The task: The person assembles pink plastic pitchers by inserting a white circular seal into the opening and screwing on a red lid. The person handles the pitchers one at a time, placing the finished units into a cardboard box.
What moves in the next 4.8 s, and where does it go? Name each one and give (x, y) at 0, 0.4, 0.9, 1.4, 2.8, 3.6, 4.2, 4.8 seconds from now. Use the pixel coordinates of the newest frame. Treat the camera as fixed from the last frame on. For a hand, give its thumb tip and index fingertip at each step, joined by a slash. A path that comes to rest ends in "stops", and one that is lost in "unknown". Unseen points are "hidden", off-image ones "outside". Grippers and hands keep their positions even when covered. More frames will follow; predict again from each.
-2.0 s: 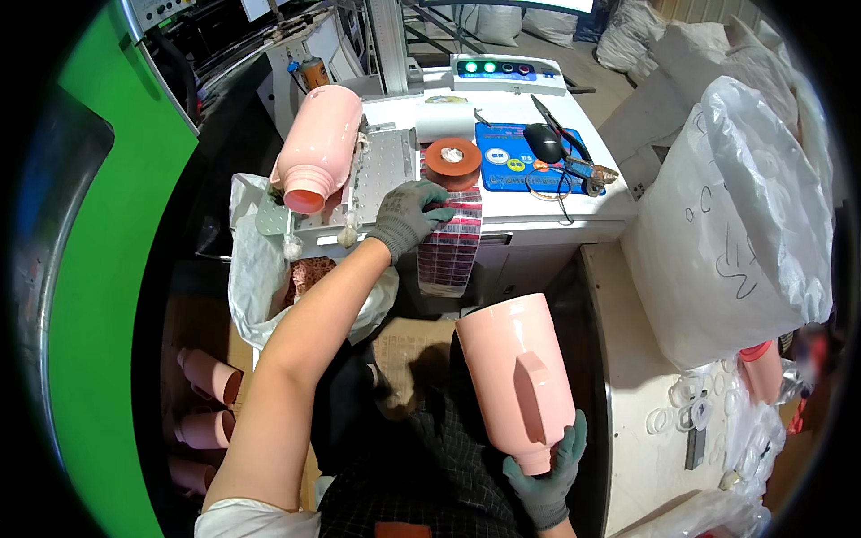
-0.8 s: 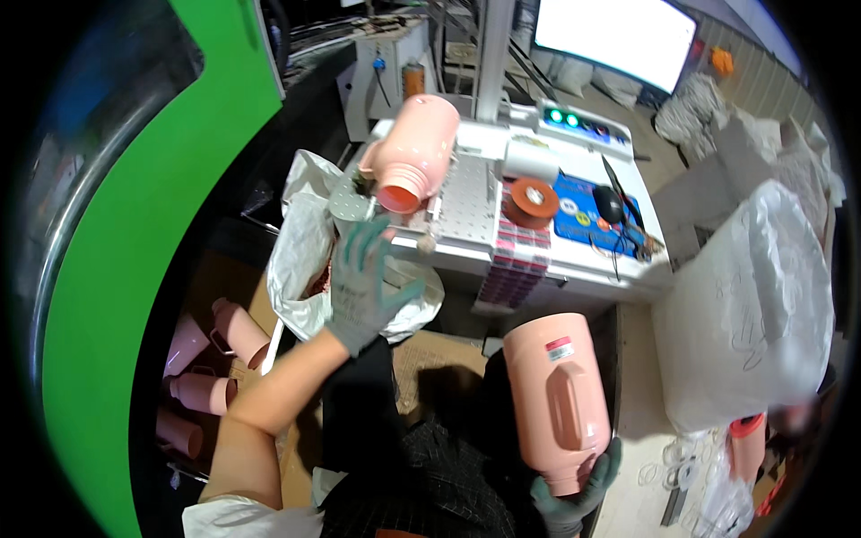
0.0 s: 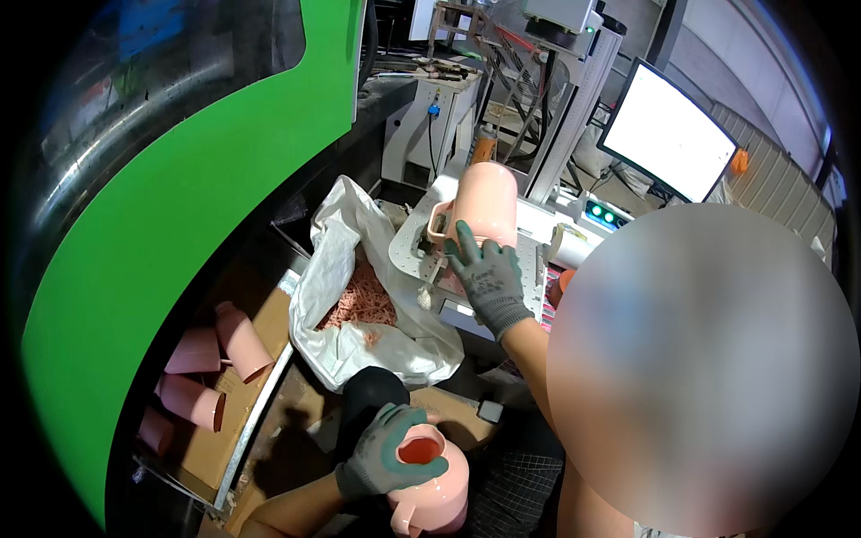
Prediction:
pink plastic pitcher: (430, 484) (440, 483) (448, 486) (450, 475) (436, 475) (459, 470) (487, 494) (521, 535)
red and grey label sticker: hidden hidden hidden (410, 504) (392, 502) (459, 460) (500, 473) hidden
left hand: (441, 468)/(432, 424) (450, 469)/(447, 428) (434, 442)/(447, 401) (471, 412)/(475, 386) (430, 392)/(448, 382) (378, 422)/(387, 413) (404, 458)/(424, 454) (527, 537)/(533, 524)
right hand: (470, 279)/(454, 243) (461, 257)/(453, 238) (564, 504)/(599, 487) unknown

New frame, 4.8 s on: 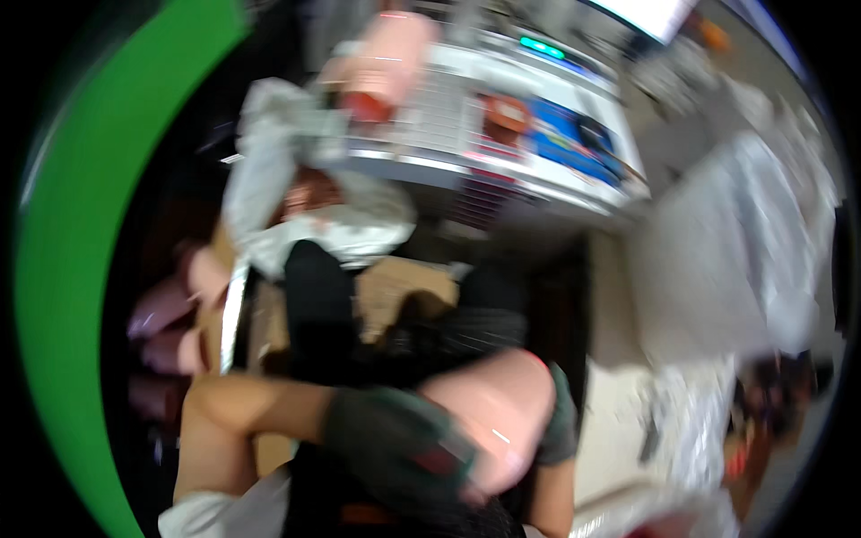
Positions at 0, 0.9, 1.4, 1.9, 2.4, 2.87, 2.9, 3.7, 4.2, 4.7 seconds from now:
pink plastic pitcher: (487, 417) hidden hidden hidden (695, 457) stops
pink plastic pitcher: (175, 350) (190, 340) (187, 331) (173, 331) (378, 338) (395, 349) (396, 349) (395, 351) (399, 343) (412, 331)
red round lid: (541, 370) hidden hidden hidden (680, 456) stops
left hand: (469, 420)/(477, 401) (209, 330)/(218, 364) (225, 337)/(197, 352) (204, 351)/(206, 351) (334, 373)/(290, 315) (470, 412)/(496, 349) (473, 408)/(498, 350) (461, 419)/(479, 363) (452, 395)/(457, 340) (444, 381)/(446, 323)
right hand: (558, 369)/(536, 367) (654, 330)/(659, 308) (491, 297)/(481, 278) (470, 316)/(466, 299) (437, 367)/(473, 295) (468, 417)/(475, 392) (469, 416)/(478, 392) (463, 410)/(465, 396) (642, 368)/(637, 353) (461, 258)/(473, 233)

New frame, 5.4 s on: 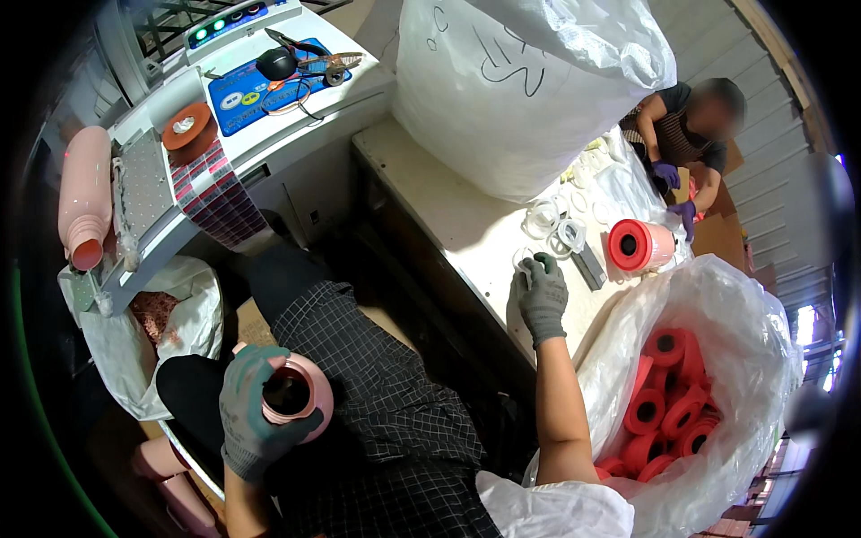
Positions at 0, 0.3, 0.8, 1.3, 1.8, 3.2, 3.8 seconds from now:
pink plastic pitcher: (289, 390) (279, 386) (255, 385) (250, 392) (265, 402) (339, 293) (338, 292)
white ring seal: (526, 261) (489, 257) (289, 384) (290, 404) (286, 400) hidden hidden
red and grey label sticker: hidden hidden hidden hidden hidden (192, 193) (281, 272)
left hand: (308, 409)/(281, 362) (322, 395)/(256, 336) (312, 418)/(293, 400) (296, 420)/(274, 400) (269, 400)/(257, 380) (193, 199)/(182, 188) (271, 282)/(271, 280)
right hand: (530, 271)/(527, 260) (490, 260)/(495, 242) (312, 417)/(298, 392) (310, 435)/(293, 412) (292, 433)/(288, 409) (396, 371)/(425, 296) (394, 371)/(420, 308)

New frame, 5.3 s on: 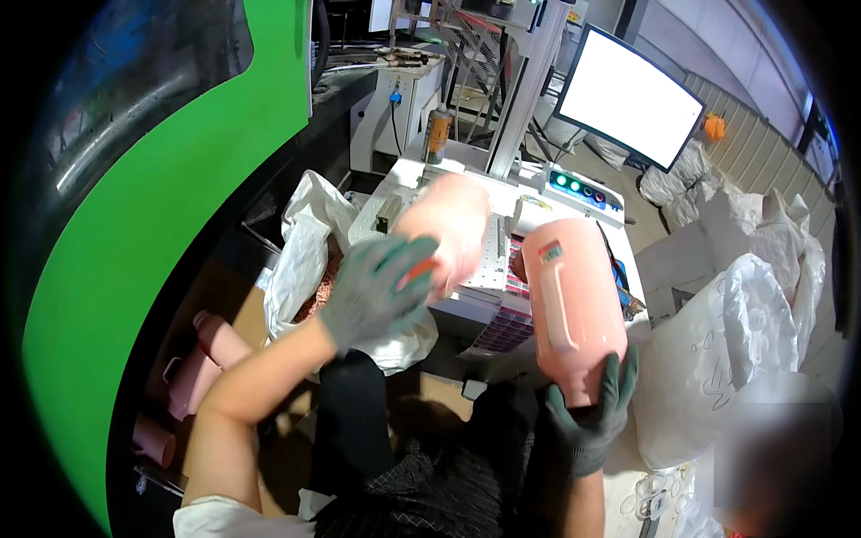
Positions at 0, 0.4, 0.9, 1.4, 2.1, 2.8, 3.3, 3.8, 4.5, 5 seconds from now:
pink plastic pitcher: (441, 235) (400, 460) (418, 463) (446, 474) (471, 451) (486, 456) (513, 491) hidden hidden hidden
pink plastic pitcher: (574, 307) (425, 195) (416, 189) (427, 194) stops
pink plastic pitcher: (153, 441) (153, 441) (153, 441) (153, 441) (153, 441) (153, 441) (153, 441) (153, 441) (159, 452) (177, 437)
red round lid: hidden hidden hidden outside (575, 450) (570, 469) hidden hidden hidden hidden
red and grey label sticker: (550, 252) hidden hidden hidden (473, 450) (517, 463) hidden hidden hidden hidden
left hand: (425, 298)/(433, 274) (420, 461)/(406, 402) (378, 460)/(395, 407) (395, 418)/(407, 379) (373, 394)/(387, 400) (376, 401)/(386, 411) (494, 511)/(509, 488) (289, 390)/(266, 382) (189, 447)/(182, 472) (184, 459)/(197, 453)
right hand: (556, 391)/(611, 351) (407, 257)/(395, 205) (393, 286)/(410, 241) outside (565, 467)/(583, 448) (569, 489)/(569, 459) (569, 479)/(555, 463) (617, 475)/(605, 462) (670, 421)/(647, 409) (597, 420)/(587, 407)

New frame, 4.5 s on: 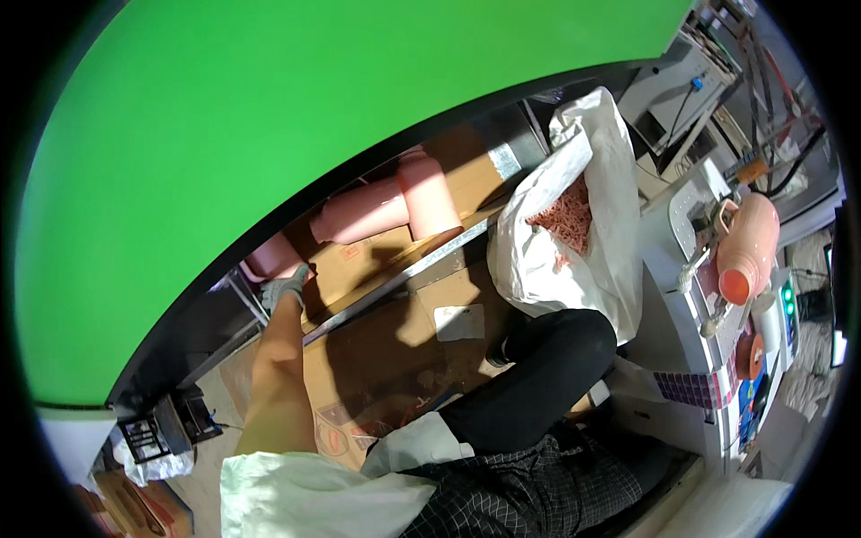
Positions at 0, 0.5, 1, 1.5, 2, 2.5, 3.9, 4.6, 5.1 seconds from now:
pink plastic pitcher: (273, 258) (328, 269) (659, 468) (647, 516) (620, 499) (613, 498) (694, 526) (691, 532) outside
pink plastic scrap piece: hidden hidden (641, 426) (603, 528) outside (657, 385) hidden hidden hidden
left hand: (309, 265)/(279, 280) (304, 285)/(320, 282) (558, 455)/(589, 372) outside/(643, 513) outside/(616, 512) outside/(608, 513) (579, 513)/(604, 501) (573, 515)/(607, 498) (604, 502)/(629, 488)
right hand: outside (659, 514)/(666, 499) (562, 496)/(648, 440) outside/(616, 523) (576, 532)/(586, 530) (644, 412)/(680, 393) (612, 512)/(637, 503) (570, 515)/(593, 508) (578, 504)/(592, 503)

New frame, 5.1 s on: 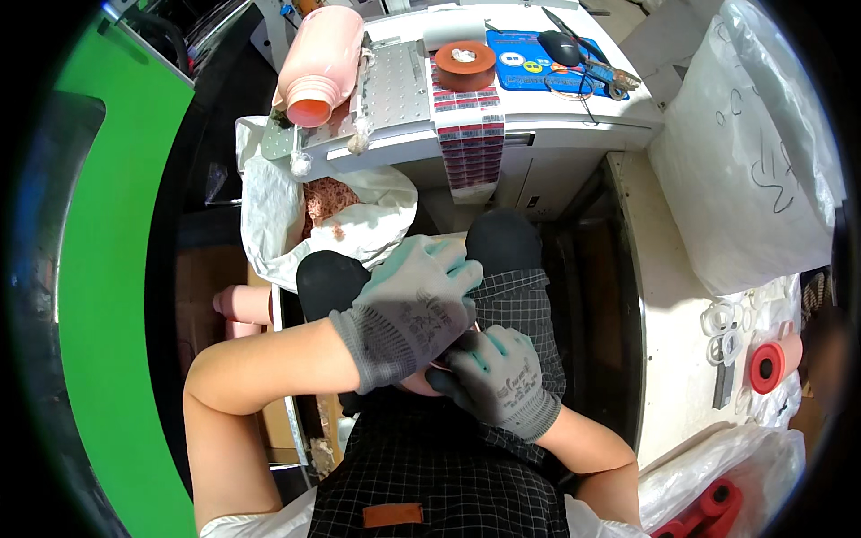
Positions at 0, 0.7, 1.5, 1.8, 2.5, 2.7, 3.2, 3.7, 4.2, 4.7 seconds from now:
pink plastic pitcher: (320, 65) (320, 65) (320, 65) (320, 65) (320, 65) (320, 65) (320, 65) (320, 65) (326, 59) (303, 267)
pink plastic pitcher: (433, 356) (481, 362) (554, 282) (554, 281) (553, 280) (550, 283) (543, 287) (543, 284) (578, 249) (386, 63)
red and grey label sticker: hidden hidden hidden hidden (485, 121) (491, 196) (504, 244) (504, 244) (552, 192) hidden
left hand: (448, 354)/(460, 315) (478, 355)/(479, 314) (483, 117)/(477, 109) (484, 118)/(476, 112) (483, 127)/(478, 120) (480, 198)/(480, 196) (490, 248)/(481, 246) (495, 202)/(495, 196) (346, 142)/(317, 105) (328, 320)/(250, 299)
right hand: (438, 377)/(449, 362) (497, 393)/(528, 370) (550, 376)/(615, 329) (553, 376)/(614, 327) (549, 374)/(611, 329) (543, 376)/(607, 332) (528, 374)/(583, 346) (531, 372)/(577, 343) (580, 348)/(646, 300) (432, 158)/(411, 85)

